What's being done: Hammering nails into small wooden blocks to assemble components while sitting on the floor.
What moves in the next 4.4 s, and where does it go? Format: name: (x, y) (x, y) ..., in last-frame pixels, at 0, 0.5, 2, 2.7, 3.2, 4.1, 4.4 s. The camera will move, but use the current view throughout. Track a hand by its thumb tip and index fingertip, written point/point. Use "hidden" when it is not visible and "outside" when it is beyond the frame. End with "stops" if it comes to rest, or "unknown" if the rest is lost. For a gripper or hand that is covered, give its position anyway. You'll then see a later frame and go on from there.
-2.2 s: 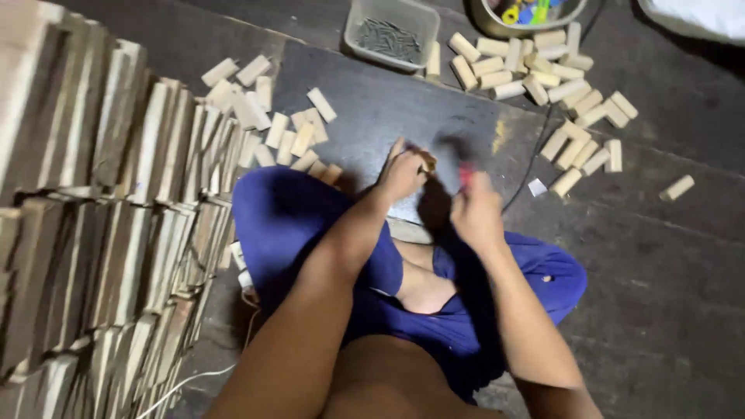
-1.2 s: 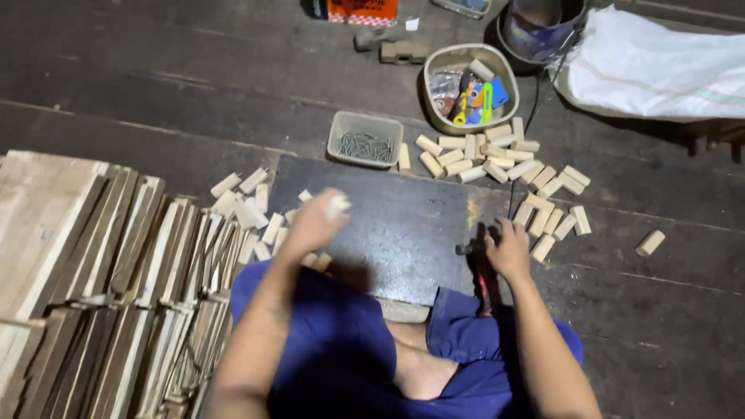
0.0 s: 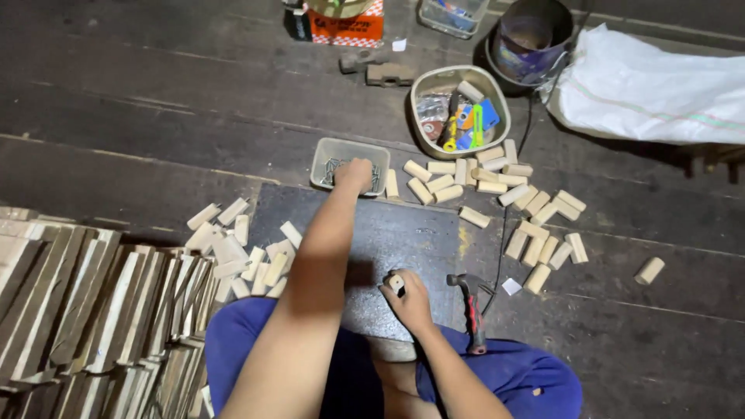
claw hammer with red and black handle: (471, 307) (471, 307) (471, 287) (471, 286) (468, 286) (467, 286) (462, 291)
small wooden block: (397, 284) (386, 297) (392, 281) stops
steel nail: hidden (372, 226) (390, 285) (390, 283) (390, 288) (399, 285) (398, 286)
left hand: (363, 177)/(363, 178) (376, 231)/(383, 216) (394, 286)/(397, 282) (392, 287)/(396, 282) (393, 288)/(396, 283) (396, 289)/(402, 287) (396, 292)/(402, 283)
right hand: (381, 288)/(390, 277) (421, 305)/(434, 287) (461, 298)/(472, 295) (460, 295)/(473, 294) (459, 296)/(472, 294) (460, 297)/(472, 294) (458, 303)/(470, 301)

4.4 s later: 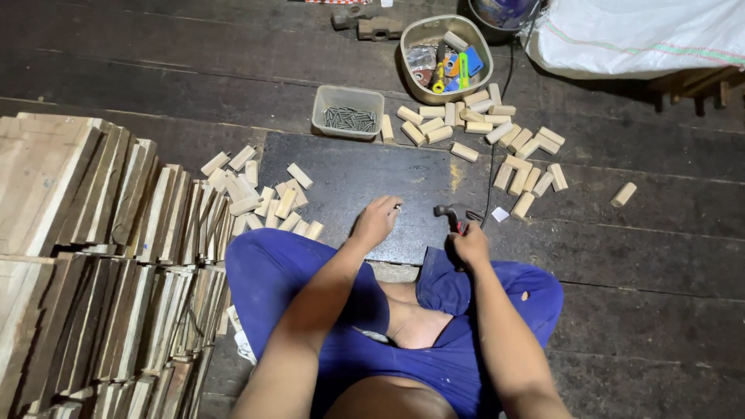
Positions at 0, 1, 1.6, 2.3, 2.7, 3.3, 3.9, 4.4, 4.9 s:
claw hammer with red and black handle: (455, 225) (412, 214) (408, 222) (429, 227) (425, 219) (419, 211) (423, 215) (416, 212) (419, 202)
left hand: (397, 211)/(401, 203) (387, 209)/(381, 198) (388, 212)/(382, 202) (402, 217)/(395, 204) (401, 218)/(399, 202) (397, 219)/(396, 209) (395, 219)/(393, 208) (394, 218)/(394, 205) (393, 218)/(384, 209)
right hand: (452, 233)/(462, 232) (408, 236)/(415, 203) (407, 242)/(413, 217) (426, 247)/(437, 220) (420, 244)/(431, 211) (413, 236)/(425, 201) (414, 237)/(420, 218) (415, 237)/(425, 208) (413, 227)/(415, 215)

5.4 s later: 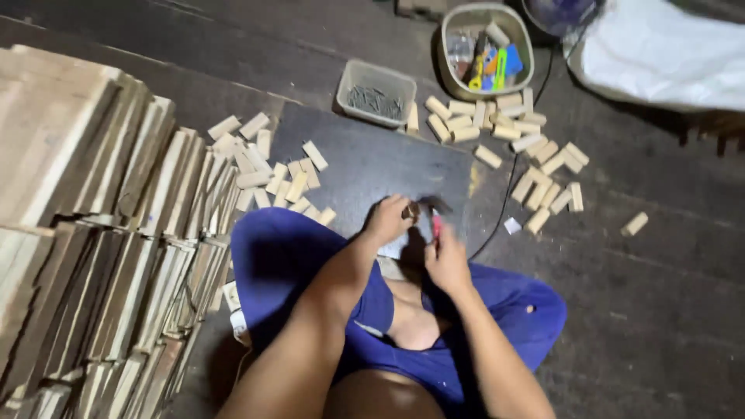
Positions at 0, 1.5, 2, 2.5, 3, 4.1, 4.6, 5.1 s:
claw hammer with red and black handle: (435, 222) (497, 252) (497, 252) (497, 252) (497, 252) (490, 244) (479, 234) (472, 234)
small wooden block: (411, 211) (260, 198) (248, 215) stops
small wooden block: (488, 156) (488, 156) (497, 159) (459, 169) (439, 201) (442, 219) (438, 213) (434, 209)
steel nail: hidden hidden hidden (400, 128) (417, 202) (425, 208) (425, 206) (420, 204)
left hand: (415, 212)/(407, 210) (291, 212)/(290, 196) (388, 143)/(388, 137) (402, 130)/(406, 128) (418, 201)/(423, 198) (424, 208)/(429, 206) (424, 209)/(430, 203) (422, 207)/(421, 202)
right hand: (440, 241)/(441, 239) (514, 229)/(527, 221) (477, 200)/(484, 185) (424, 209)/(433, 198) (418, 231)/(434, 206) (480, 256)/(490, 252) (462, 240)/(473, 234) (457, 242)/(470, 236)

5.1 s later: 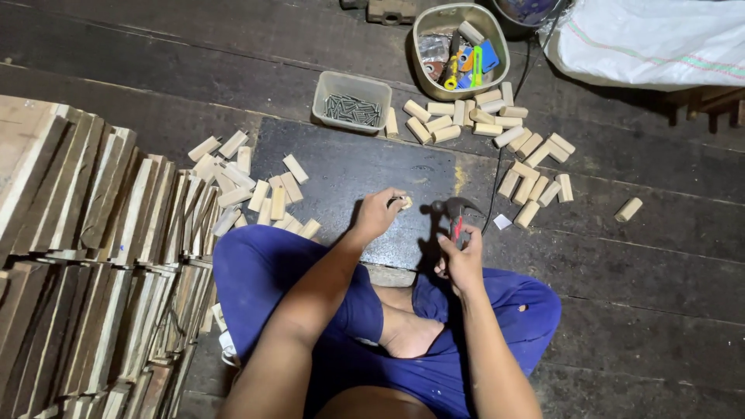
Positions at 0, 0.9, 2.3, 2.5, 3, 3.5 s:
claw hammer with red and black handle: (456, 226) (454, 238) (417, 213) (410, 211) (412, 212) (415, 206)
left hand: (405, 202)/(405, 196) (402, 195)/(400, 196) (396, 205)/(395, 189) (394, 205)/(389, 193) stops
right hand: (444, 236)/(457, 228) (442, 248)/(454, 241) (409, 234)/(425, 204) (406, 232)/(417, 200) (411, 231)/(424, 199) (417, 234)/(423, 202)

